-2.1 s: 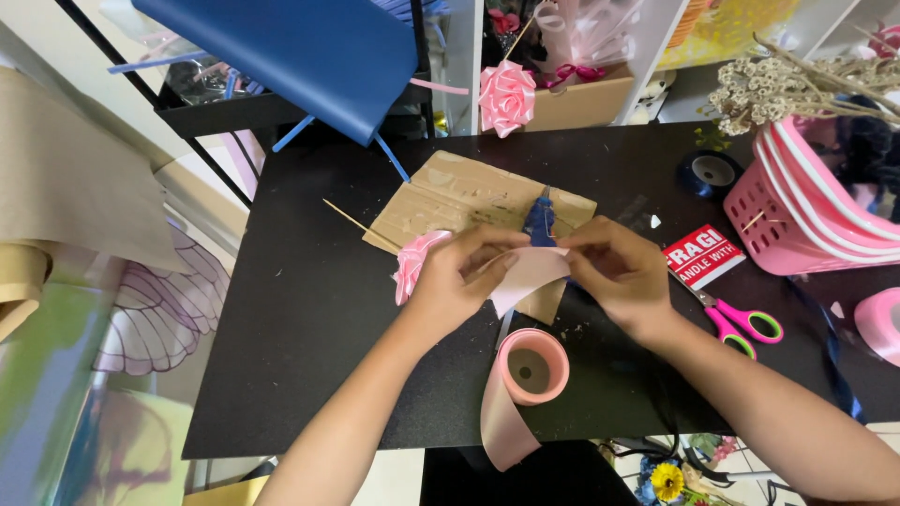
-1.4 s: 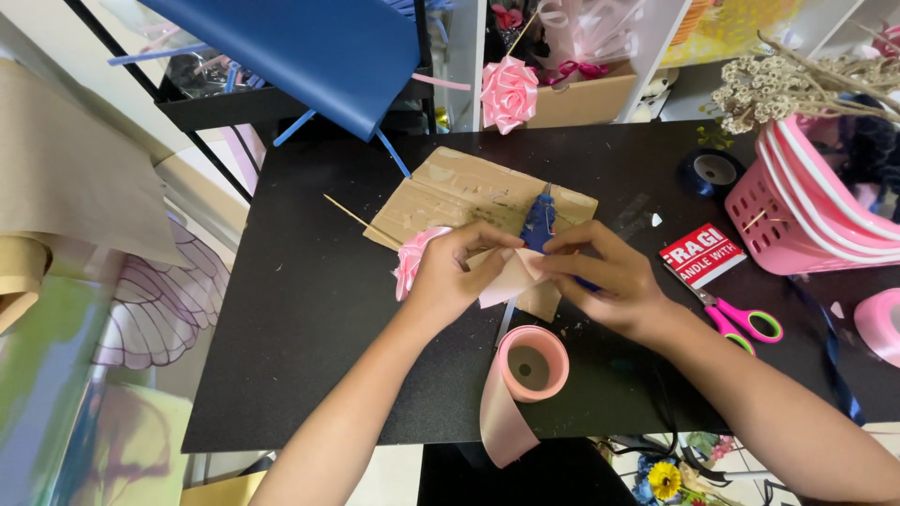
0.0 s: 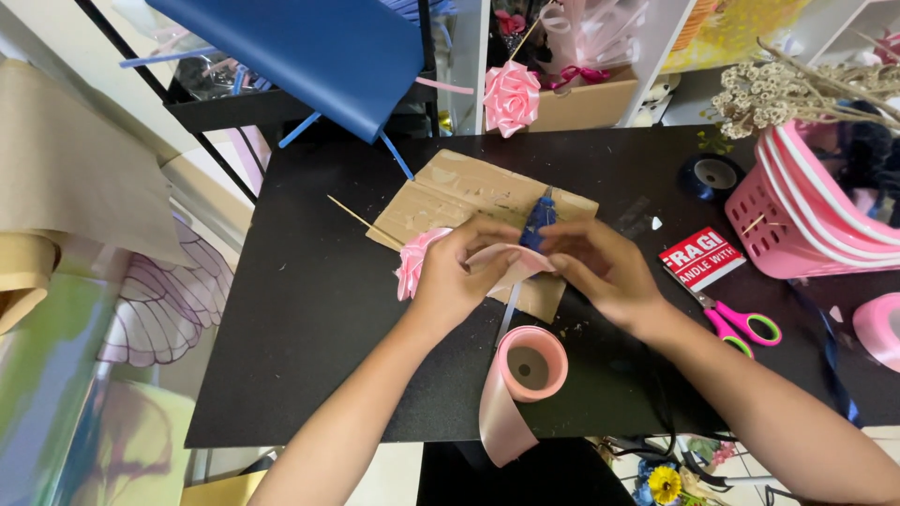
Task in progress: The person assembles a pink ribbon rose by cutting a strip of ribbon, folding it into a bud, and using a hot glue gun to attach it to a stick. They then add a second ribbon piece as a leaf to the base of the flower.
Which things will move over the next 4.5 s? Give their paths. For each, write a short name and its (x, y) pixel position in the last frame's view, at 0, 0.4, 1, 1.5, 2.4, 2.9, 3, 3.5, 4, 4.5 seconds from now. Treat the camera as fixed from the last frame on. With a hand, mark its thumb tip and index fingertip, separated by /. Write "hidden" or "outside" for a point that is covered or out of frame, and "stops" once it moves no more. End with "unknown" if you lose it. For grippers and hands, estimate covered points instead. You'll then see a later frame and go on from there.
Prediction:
pink ribbon piece: (515, 263) (513, 271) (497, 253) (462, 213) (457, 214) (457, 214) (457, 214) (456, 213) (499, 244) (519, 273)
blue hot glue gun: (539, 228) (539, 228) (539, 228) (538, 239) (512, 263) (513, 267) (515, 270) (535, 239) (537, 222) (537, 222)
left hand: (519, 255)/(520, 232) (525, 262)/(526, 233) (489, 239)/(495, 224) (445, 202)/(440, 192) (440, 196)/(435, 185) (442, 197)/(437, 186) (444, 197)/(438, 186) (436, 198)/(423, 180) (490, 229)/(488, 210) (515, 253)/(524, 239)
right hand: (553, 259)/(539, 237) (537, 266)/(536, 262) (560, 227)/(567, 217) (549, 275)/(574, 242) (537, 302)/(533, 253) (542, 299)/(535, 262) (541, 302)/(533, 263) (550, 271)/(549, 227) (553, 232)/(548, 192) (552, 242)/(544, 235)

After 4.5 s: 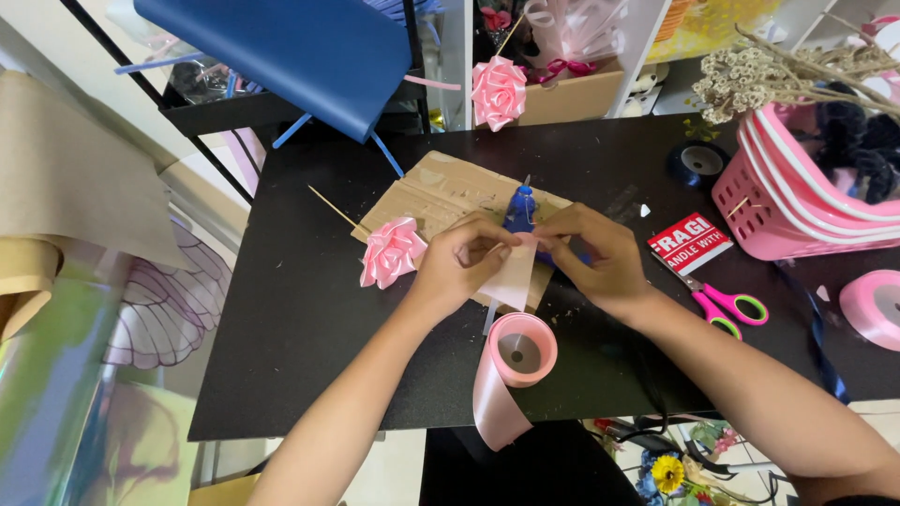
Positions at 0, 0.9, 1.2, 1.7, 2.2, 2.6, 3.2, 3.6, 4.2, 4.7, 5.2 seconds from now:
pink ribbon piece: (512, 270) (506, 275) (503, 278) (496, 283) (498, 285) (498, 286) (505, 251) (502, 245) (518, 231) (518, 240) (519, 239)
left hand: (507, 250)/(516, 236) (506, 256)/(507, 229) (507, 258)/(516, 239) (511, 263)/(509, 243) (512, 264)/(509, 245) (512, 264)/(509, 244) (491, 230)/(487, 216) (486, 229)/(468, 209) (508, 251)/(504, 222) (513, 259)/(515, 228) (510, 259)/(514, 227)
right hand: (543, 239)/(535, 232) (532, 252)/(521, 257) (529, 257)/(518, 259) (527, 270)/(516, 270) (522, 271)/(517, 255) (524, 273)/(524, 263) (533, 246)/(527, 220) (523, 272)/(512, 260) (532, 244)/(535, 244) stops

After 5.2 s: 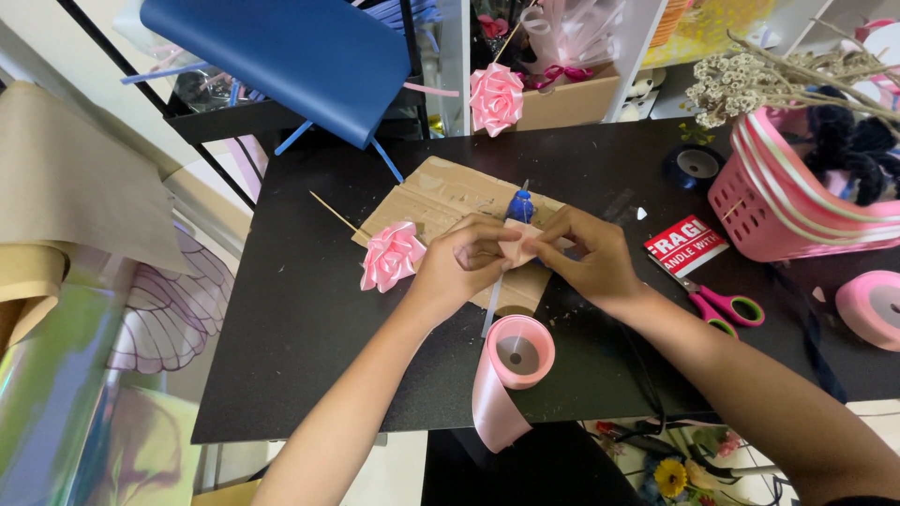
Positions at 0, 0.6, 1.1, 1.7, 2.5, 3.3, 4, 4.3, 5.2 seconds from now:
pink ribbon piece: (519, 243) (518, 243) (491, 216) (458, 198) (454, 193) (464, 193) (465, 194) (456, 192) (490, 197)
blue hot glue gun: (520, 208) (520, 208) (520, 208) (524, 228) (498, 236) (488, 253) (490, 255) (498, 241) (531, 203)
left hand: (510, 263)/(514, 231) (519, 265)/(515, 231) (472, 233)/(480, 207) (439, 208)/(445, 186) (441, 207)/(444, 181) (446, 208)/(451, 182) (447, 210)/(454, 183) (440, 206)/(445, 181) (465, 218)/(471, 183)
right hand: (529, 245)/(538, 242) (525, 249)/(535, 244) (535, 229)/(548, 210) (543, 259)/(555, 220) (529, 268)/(519, 216) (529, 283)/(513, 239) (525, 284)/(512, 241) (533, 276)/(525, 230) (540, 226)/(541, 182)

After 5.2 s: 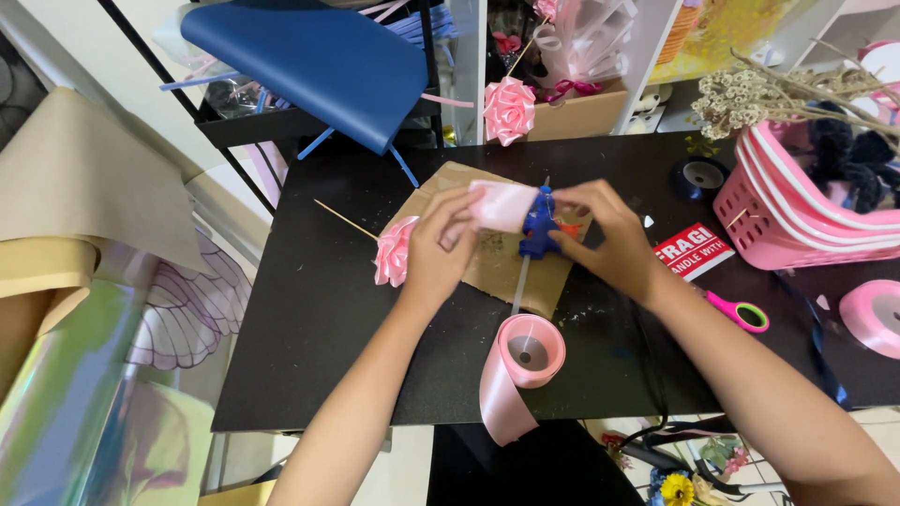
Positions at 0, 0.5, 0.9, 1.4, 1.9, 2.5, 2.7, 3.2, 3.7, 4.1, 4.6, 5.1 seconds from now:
pink ribbon piece: (501, 205) (530, 227) (528, 236) (525, 239) (526, 243) (527, 245) (530, 241) (527, 248) (502, 238) (504, 238) (480, 219) (468, 207)
left hand: (476, 225)/(482, 192) (507, 246)/(515, 215) (515, 253)/(524, 222) (514, 259)/(529, 229) (507, 258)/(526, 229) (512, 261)/(529, 235) (516, 257)/(520, 215) (519, 257)/(520, 220) (488, 248)/(478, 215) (495, 249)/(481, 214) (475, 233)/(449, 191) (463, 225)/(451, 208)
right hand: (549, 234)/(551, 192) (543, 240)/(545, 232) (539, 243)/(548, 235) (538, 249)/(545, 241) (535, 251)/(548, 237) (531, 254)/(538, 242) (532, 253)/(541, 246) (522, 262)/(533, 254) (530, 272)/(516, 235) (531, 273)/(514, 254) (549, 254)/(553, 227) (564, 265)/(568, 229)

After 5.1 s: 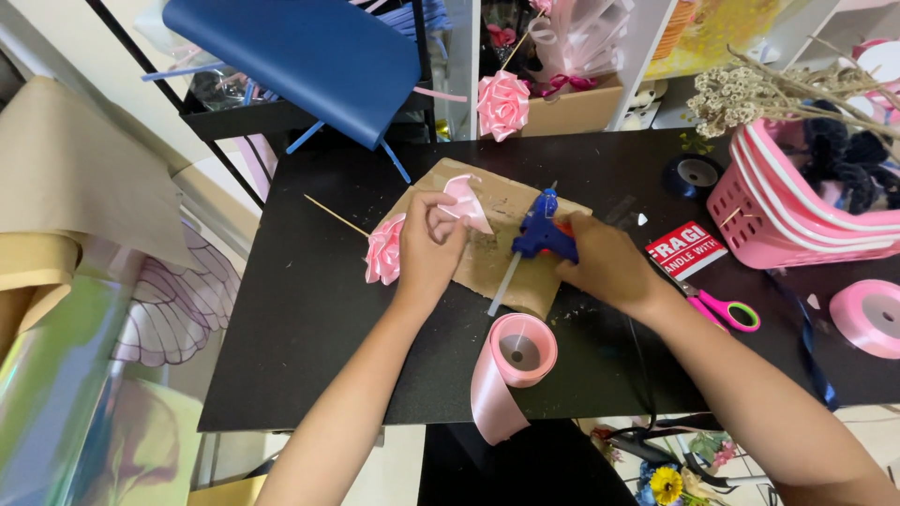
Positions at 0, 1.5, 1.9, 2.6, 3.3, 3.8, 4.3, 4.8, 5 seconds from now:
pink ribbon piece: (465, 204) (464, 204) (467, 205) (467, 202) (465, 203) (466, 202) (464, 202) (482, 209) (500, 221)
blue hot glue gun: (541, 231) (537, 226) (541, 223) (542, 224) (542, 230) (543, 225) (555, 217) (547, 215) (547, 215)
left hand: (461, 221)/(448, 204) (468, 219)/(451, 181) (468, 222)/(457, 189) (461, 217)/(458, 194) (460, 217)/(457, 196) (460, 217)/(457, 197) (458, 215)/(454, 195) (479, 223)/(474, 203) (500, 237)/(493, 217)
right hand: (561, 262)/(566, 226) (554, 259)/(554, 255) (556, 258)/(564, 255) (555, 260)/(565, 261) (553, 268)/(563, 271) (552, 264)/(564, 267) (557, 257)/(562, 241) (549, 249)/(553, 196) (530, 268)/(522, 245)

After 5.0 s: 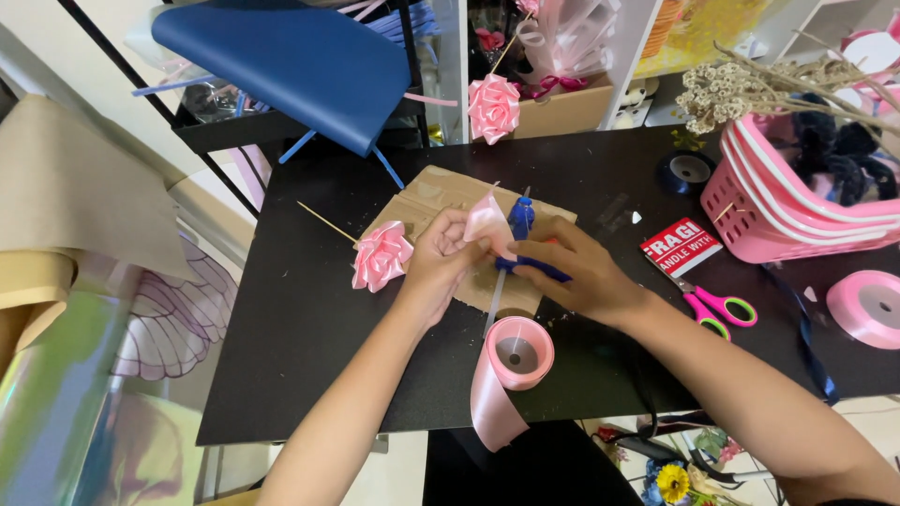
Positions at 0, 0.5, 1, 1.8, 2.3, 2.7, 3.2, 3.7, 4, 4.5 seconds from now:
pink ribbon piece: (488, 224) (500, 235) (506, 238) (502, 241) (503, 241) (500, 244) (503, 243) (504, 247) stops
left hand: (489, 239)/(481, 219) (502, 249)/(495, 234) (504, 250)/(496, 238) (503, 257)/(497, 240) (504, 253)/(498, 237) (496, 259)/(496, 234) (505, 258)/(498, 228) (507, 259)/(505, 230) stops
right hand: (519, 270)/(510, 247) (518, 254)/(520, 246) (516, 254)/(526, 250) (514, 259)/(517, 235) (511, 259)/(511, 250) (535, 233)/(526, 201) (534, 230)/(527, 215) (531, 234)/(521, 226) (528, 237)/(516, 234) (530, 244)/(510, 243)

